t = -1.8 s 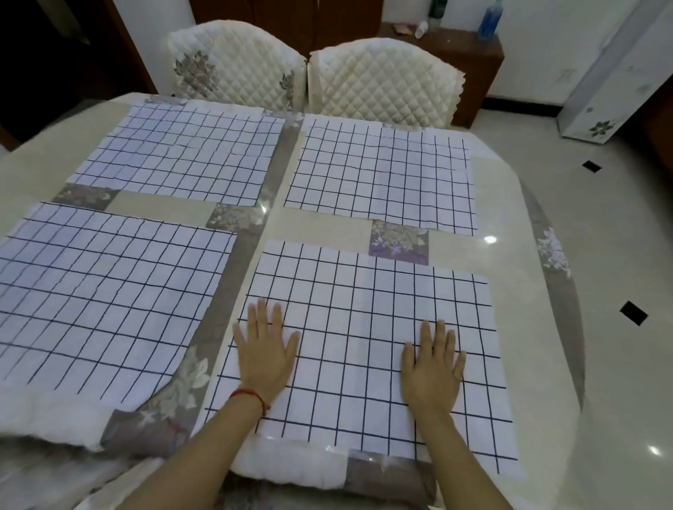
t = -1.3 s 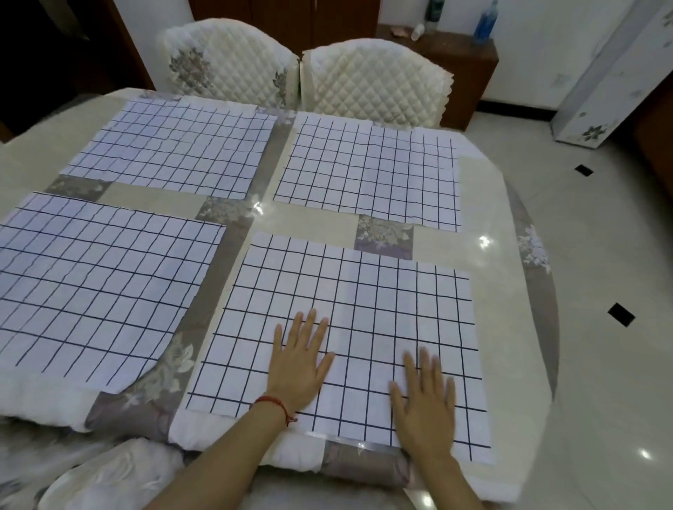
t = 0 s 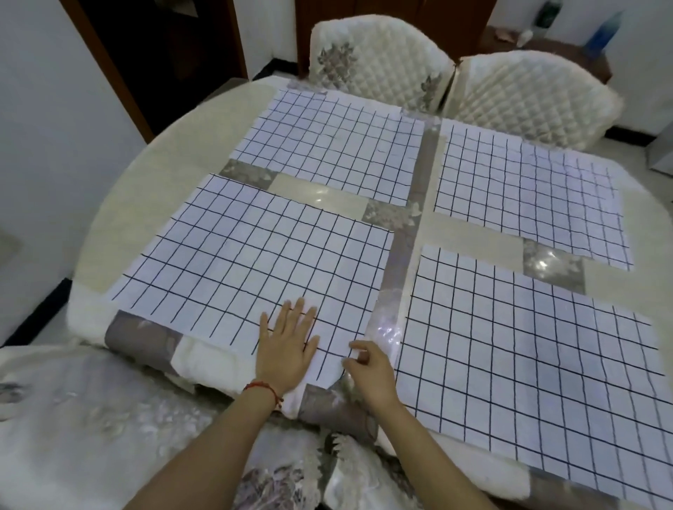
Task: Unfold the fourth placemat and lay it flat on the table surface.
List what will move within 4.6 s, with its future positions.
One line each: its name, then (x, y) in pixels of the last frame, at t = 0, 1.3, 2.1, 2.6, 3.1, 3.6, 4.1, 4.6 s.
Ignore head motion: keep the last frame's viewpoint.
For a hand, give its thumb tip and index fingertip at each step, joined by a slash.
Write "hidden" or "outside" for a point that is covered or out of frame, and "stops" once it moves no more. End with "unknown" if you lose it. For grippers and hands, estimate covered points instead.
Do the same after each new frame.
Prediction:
left hand: (317, 330)/(310, 308) (317, 331)/(310, 309) outside outside outside outside outside outside
right hand: (344, 356)/(346, 343) (338, 362)/(342, 332) outside outside outside outside outside outside

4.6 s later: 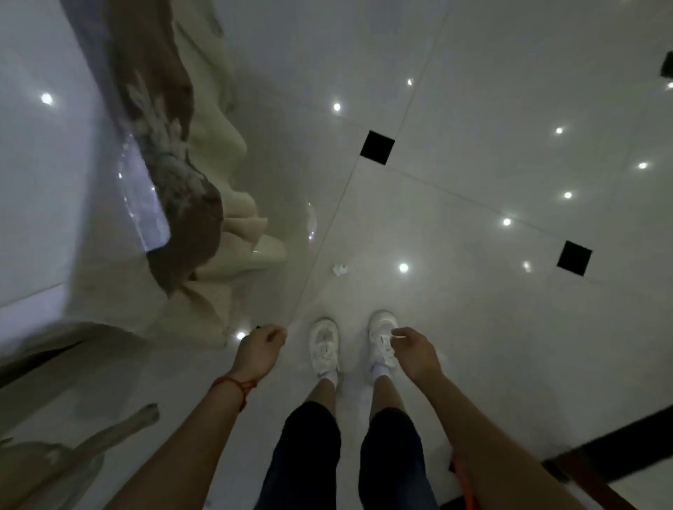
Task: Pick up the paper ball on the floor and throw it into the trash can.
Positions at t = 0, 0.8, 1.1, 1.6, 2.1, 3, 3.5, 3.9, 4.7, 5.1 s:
crumpled white paper ball: (339, 270) (337, 266) (350, 276) (393, 265) (411, 299) outside outside outside (139, 498) outside
crumpled white paper ball: hidden hidden hidden hidden (199, 501) (199, 501) (199, 501) (199, 501) (192, 501) outside
left hand: (282, 330)/(290, 339) (314, 308)/(319, 310) (313, 313)/(318, 315) (341, 306)/(348, 304) (282, 455)/(288, 438) outside outside outside (195, 503)/(194, 501) outside
right hand: (392, 341)/(388, 337) (337, 274)/(334, 264) (347, 274)/(348, 274) (386, 266)/(384, 265) (396, 299)/(398, 304) outside outside outside (144, 495)/(138, 501) outside

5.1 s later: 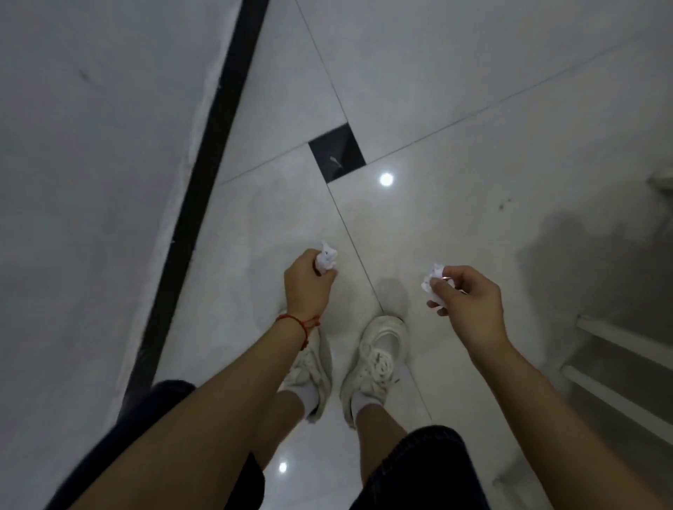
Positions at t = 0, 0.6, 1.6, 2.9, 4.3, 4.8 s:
crumpled white paper ball: (435, 284) hidden hidden outside hidden hidden
crumpled white paper ball: (326, 258) hidden hidden outside hidden hidden

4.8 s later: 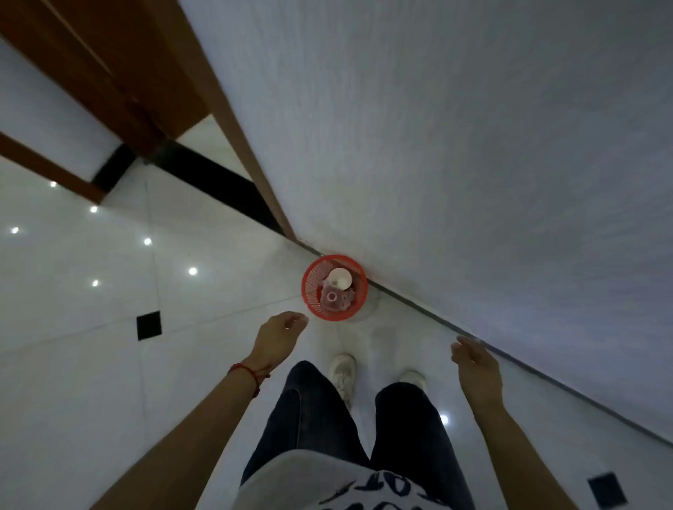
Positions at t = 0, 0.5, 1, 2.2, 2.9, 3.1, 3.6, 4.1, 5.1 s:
left hand: (305, 317)/(304, 318) (527, 440)/(522, 452) outside outside outside outside outside outside outside
right hand: (452, 344)/(451, 338) outside outside outside outside outside outside outside outside

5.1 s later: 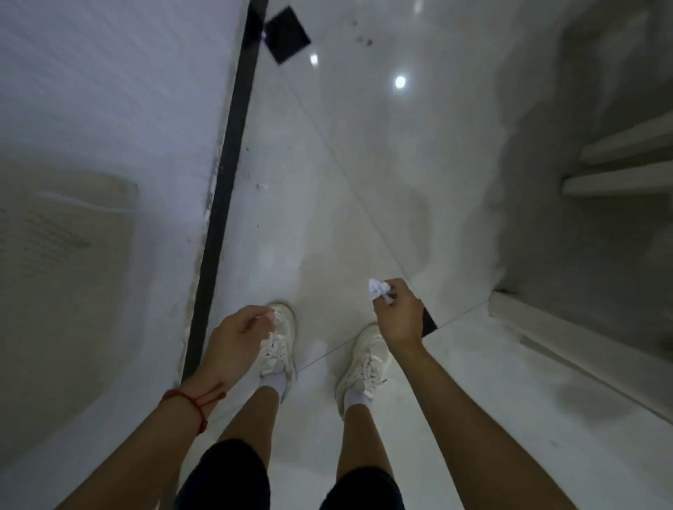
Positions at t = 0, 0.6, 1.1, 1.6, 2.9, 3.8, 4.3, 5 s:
crumpled white paper ball: (380, 290) outside hidden hidden hidden hidden hidden hidden
left hand: (267, 312)/(276, 310) (143, 464)/(189, 439) unknown
right hand: (378, 289)/(376, 290) outside unknown

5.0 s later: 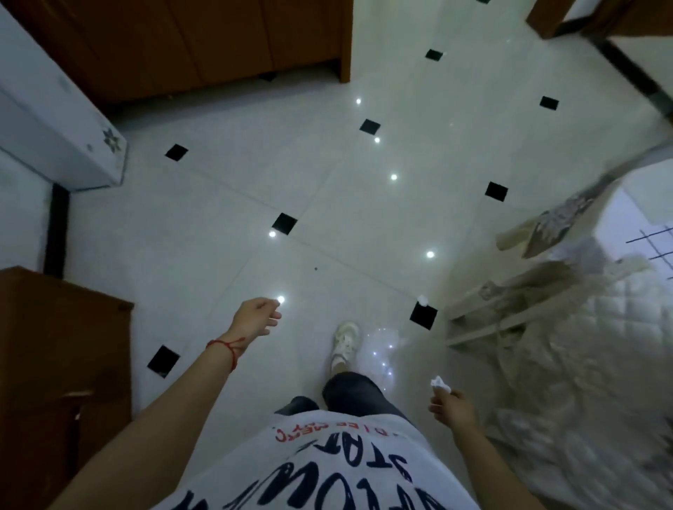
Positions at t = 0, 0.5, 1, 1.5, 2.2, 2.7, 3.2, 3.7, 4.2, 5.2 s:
crumpled white paper ball: (440, 385) (447, 267) (438, 290) (413, 304) (404, 318) (400, 310) (415, 262) (450, 190) (530, 128) (667, 50)
crumpled white paper ball: (423, 301) (423, 301) (423, 301) (423, 301) (423, 301) (410, 290) (395, 226) (407, 131) (473, 63) outside
left hand: (277, 301)/(280, 307) (327, 213)/(327, 221) (409, 181)/(402, 189) (421, 258)/(416, 260) (420, 302)/(428, 295) (411, 292)/(410, 288) (397, 228)/(395, 227) (408, 136)/(408, 134) (473, 70)/(472, 68) outside
right hand: (431, 385)/(435, 395) (438, 270)/(442, 271) (437, 284)/(431, 288) (411, 300)/(409, 301) (402, 317)/(402, 316) (399, 308)/(397, 308) (412, 259)/(411, 261) (446, 187)/(443, 191) (525, 127)/(521, 130) (660, 52)/(663, 47)

